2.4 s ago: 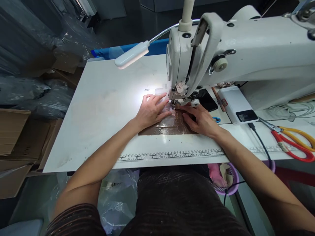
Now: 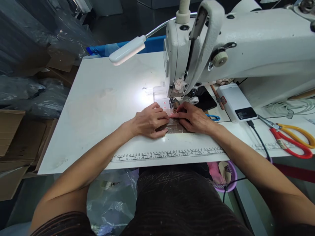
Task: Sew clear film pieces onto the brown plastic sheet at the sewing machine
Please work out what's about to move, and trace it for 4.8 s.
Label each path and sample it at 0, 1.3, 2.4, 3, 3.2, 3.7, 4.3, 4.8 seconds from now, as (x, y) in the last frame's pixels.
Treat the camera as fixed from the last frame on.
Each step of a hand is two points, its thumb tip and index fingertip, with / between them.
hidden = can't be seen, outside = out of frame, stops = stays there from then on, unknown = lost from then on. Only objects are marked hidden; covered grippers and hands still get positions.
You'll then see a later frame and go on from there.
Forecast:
clear film piece: (167, 116) (165, 111) (162, 106) (161, 97) (155, 84) hidden hidden hidden
left hand: (168, 130)/(168, 127) (167, 124)/(168, 114) (166, 117)/(169, 104) (163, 102)/(162, 91) (157, 78)/(155, 86) (150, 73)/(151, 70) (112, 90)/(109, 80) (126, 89)/(127, 90)

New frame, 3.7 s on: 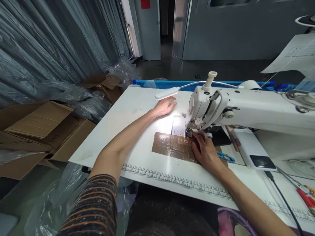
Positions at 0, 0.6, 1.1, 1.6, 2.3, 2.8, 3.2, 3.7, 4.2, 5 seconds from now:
clear film piece: hidden hidden hidden hidden hidden (118, 119) (121, 121) (185, 163) (184, 146) (182, 143)
left hand: (175, 105)/(176, 102) (146, 111)/(146, 104) (155, 112)/(155, 113) (167, 106)/(165, 108) (118, 118)/(118, 117) (118, 119)/(119, 119) (124, 121)/(123, 122) (182, 170)/(184, 155) (180, 145)/(179, 137) (176, 126)/(170, 128)
right hand: (193, 143)/(191, 134) (193, 144)/(191, 134) (193, 143)/(191, 135) (193, 144)/(192, 135) (192, 145)/(193, 136) (192, 146)/(193, 136) (194, 145)/(194, 140) (185, 175)/(182, 171) (191, 152)/(192, 147) (198, 133)/(199, 140)

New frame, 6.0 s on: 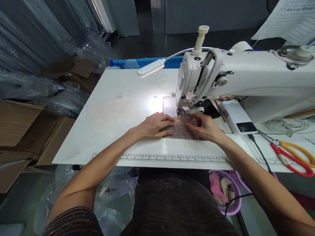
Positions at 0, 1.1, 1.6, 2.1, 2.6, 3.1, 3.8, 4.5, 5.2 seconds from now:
clear film piece: (178, 127) (171, 126) (171, 126) (170, 126) (174, 126) stops
left hand: (172, 133)/(173, 126) (166, 122)/(163, 114) (168, 123)/(165, 115) (167, 122)/(164, 115) (175, 124)/(176, 121) (174, 122)/(177, 115) (175, 122)/(178, 115) (176, 123)/(178, 115) (176, 123)/(176, 121)
right hand: (184, 126)/(187, 121) (183, 125)/(176, 120) (183, 127)/(176, 124) (185, 135)/(175, 133) (184, 132)/(176, 130) (183, 128)/(175, 123) stops

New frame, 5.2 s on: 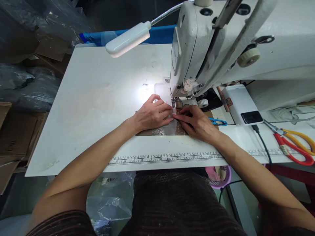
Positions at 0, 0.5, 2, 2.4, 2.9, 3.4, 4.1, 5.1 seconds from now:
clear film piece: (169, 121) (169, 119) (171, 117) (171, 118) (171, 117) (170, 113) (168, 111) (165, 104)
left hand: (172, 118)/(171, 114) (171, 121)/(172, 113) (170, 123)/(170, 124) (169, 123)/(174, 121) (169, 123)/(171, 123) (170, 131)/(171, 124) (168, 126)/(173, 116) (167, 118)/(172, 109)
right hand: (181, 122)/(171, 118) (179, 120)/(172, 113) (183, 118)/(172, 113) (183, 118)/(172, 114) (183, 118)/(172, 114) (182, 118)/(172, 113) (180, 121)/(172, 115) (192, 99)/(193, 112)

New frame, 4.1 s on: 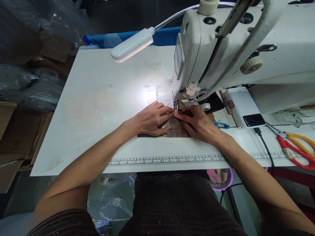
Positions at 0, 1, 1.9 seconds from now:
clear film piece: (170, 113) (167, 106) (165, 101)
left hand: (169, 128)/(174, 118) (168, 120)/(173, 111) (168, 109)/(168, 93)
right hand: (182, 123)/(174, 117) (194, 102)/(194, 114) (187, 115)/(183, 106)

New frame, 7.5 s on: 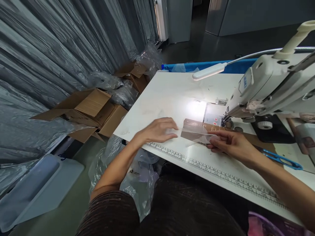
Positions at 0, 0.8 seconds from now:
clear film piece: (198, 134) (223, 144)
left hand: (177, 139)/(179, 133) (182, 99)/(183, 97)
right hand: (207, 141)/(206, 134) (242, 147)/(235, 147)

